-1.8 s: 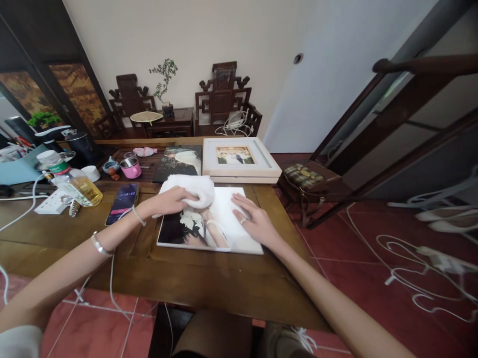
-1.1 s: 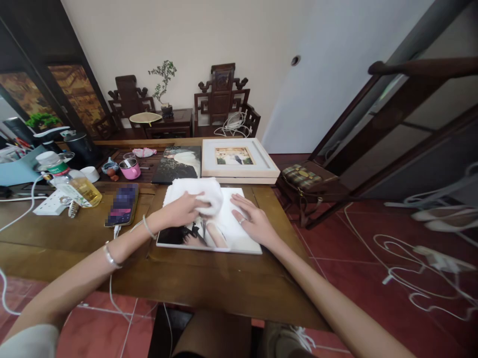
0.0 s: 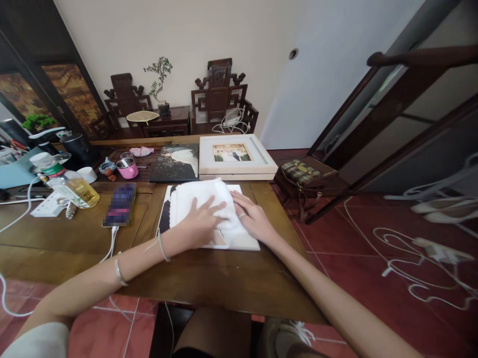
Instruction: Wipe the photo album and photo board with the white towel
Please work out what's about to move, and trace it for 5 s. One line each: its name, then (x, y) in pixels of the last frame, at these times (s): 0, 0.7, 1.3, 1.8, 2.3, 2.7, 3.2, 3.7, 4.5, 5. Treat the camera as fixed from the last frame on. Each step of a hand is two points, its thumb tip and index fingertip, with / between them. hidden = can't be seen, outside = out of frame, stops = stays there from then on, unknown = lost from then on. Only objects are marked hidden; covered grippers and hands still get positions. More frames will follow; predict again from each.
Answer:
white towel: (202, 207) (216, 214) (199, 194) (188, 192) (169, 197) (169, 197) (169, 197) (169, 198) (173, 189) (169, 242)
left hand: (205, 229)/(225, 222) (226, 242)/(239, 238) (204, 204)/(216, 211) (190, 205)/(203, 209) (169, 212)/(182, 214) (169, 213)/(184, 212) (169, 212)/(184, 212) (169, 214)/(185, 212) (169, 205)/(184, 206) (154, 262)/(179, 272)
right hand: (233, 205)/(224, 197) (246, 195)/(234, 188) (230, 209)/(223, 200) stops

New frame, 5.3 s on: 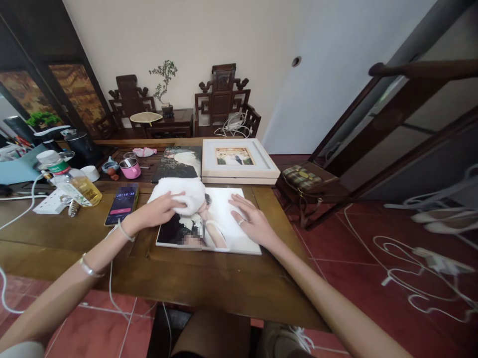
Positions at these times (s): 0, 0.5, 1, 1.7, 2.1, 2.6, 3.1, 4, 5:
white towel: (178, 196) (170, 243) (180, 188) (183, 199) (193, 225) (196, 196) (203, 239) (200, 213) (195, 199)
left hand: (172, 208)/(187, 214) (156, 263)/(182, 275) (176, 202)/(191, 207) (182, 209)/(196, 216) (187, 245)/(209, 255) (201, 209)/(217, 209) (204, 265)/(222, 263) (199, 230)/(215, 238) (207, 210)/(216, 212)

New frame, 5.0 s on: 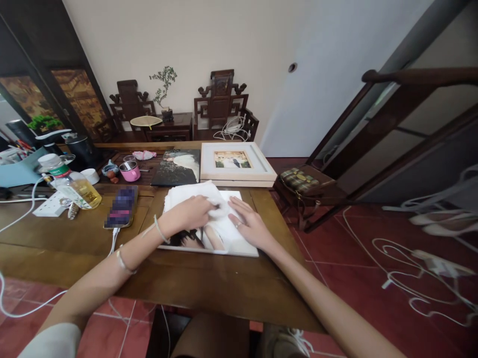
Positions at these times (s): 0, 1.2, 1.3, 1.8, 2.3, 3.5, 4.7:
white towel: (194, 202) (198, 211) (200, 199) (200, 235) (202, 214) (194, 207) (186, 251)
left hand: (205, 213)/(214, 214) (207, 231)/(216, 229) (206, 211)/(217, 209) (202, 260)/(215, 262) (205, 235)/(221, 233) (193, 221)/(206, 226) (176, 281)/(195, 288)

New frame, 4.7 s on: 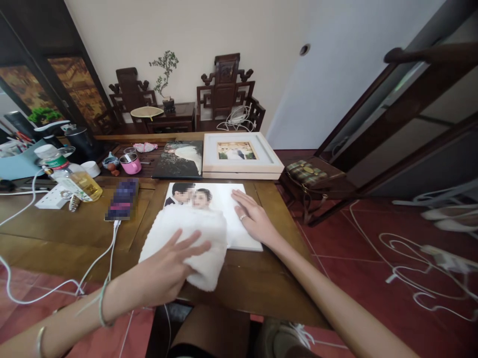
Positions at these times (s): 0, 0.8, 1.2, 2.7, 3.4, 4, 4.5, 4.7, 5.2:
white towel: (186, 245) (166, 234) (176, 203) (190, 230) (197, 246) (194, 204) (195, 204) (196, 191) (206, 223)
left hand: (176, 275)/(196, 281) (154, 258)/(175, 267) (170, 216)/(185, 225) (182, 253)/(201, 265) (194, 276)/(210, 280) (198, 223)/(215, 220) (198, 220)/(214, 220) (201, 208)/(215, 203) (213, 252)/(228, 247)

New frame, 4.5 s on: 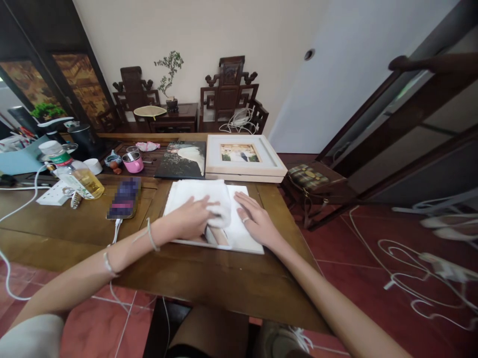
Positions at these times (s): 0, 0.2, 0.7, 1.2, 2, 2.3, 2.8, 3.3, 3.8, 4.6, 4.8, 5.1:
white towel: (198, 205) (199, 191) (208, 224) (224, 244) (217, 192) (183, 184) (185, 244) (174, 197) (180, 210) (182, 219) (184, 188) (190, 220)
left hand: (201, 220)/(217, 221) (203, 209)/(218, 204) (215, 253)/(230, 248) (240, 282)/(246, 269) (220, 198)/(238, 201) (178, 198)/(194, 202) (165, 268)/(194, 281) (163, 215)/(187, 215) (169, 230)/(196, 231) (168, 240)/(195, 244) (179, 203)/(199, 203) (180, 248)/(206, 248)
right hand: (238, 209)/(231, 197) (238, 209)/(231, 197) (240, 211)/(230, 196) (253, 197)/(242, 188) (235, 210)/(226, 201) stops

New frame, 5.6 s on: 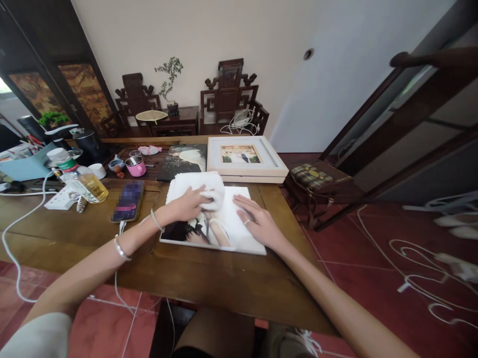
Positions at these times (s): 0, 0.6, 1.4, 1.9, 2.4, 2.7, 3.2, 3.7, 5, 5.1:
white towel: (196, 193) (207, 237) (202, 243) (221, 215) (195, 213) (224, 192) (182, 193) (180, 232) (181, 188) (181, 188)
left hand: (195, 207)/(213, 210) (200, 260)/(228, 270) (199, 276)/(217, 270) (223, 236)/(238, 228) (198, 232)/(215, 232) (230, 199)/(240, 206) (181, 209)/(199, 209) (171, 259)/(197, 263) (182, 200)/(196, 203) (186, 200)/(198, 203)
right hand: (237, 212)/(229, 200) (240, 213)/(229, 201) (240, 210)/(229, 201) (252, 198)/(240, 192) (237, 211)/(229, 204) stops

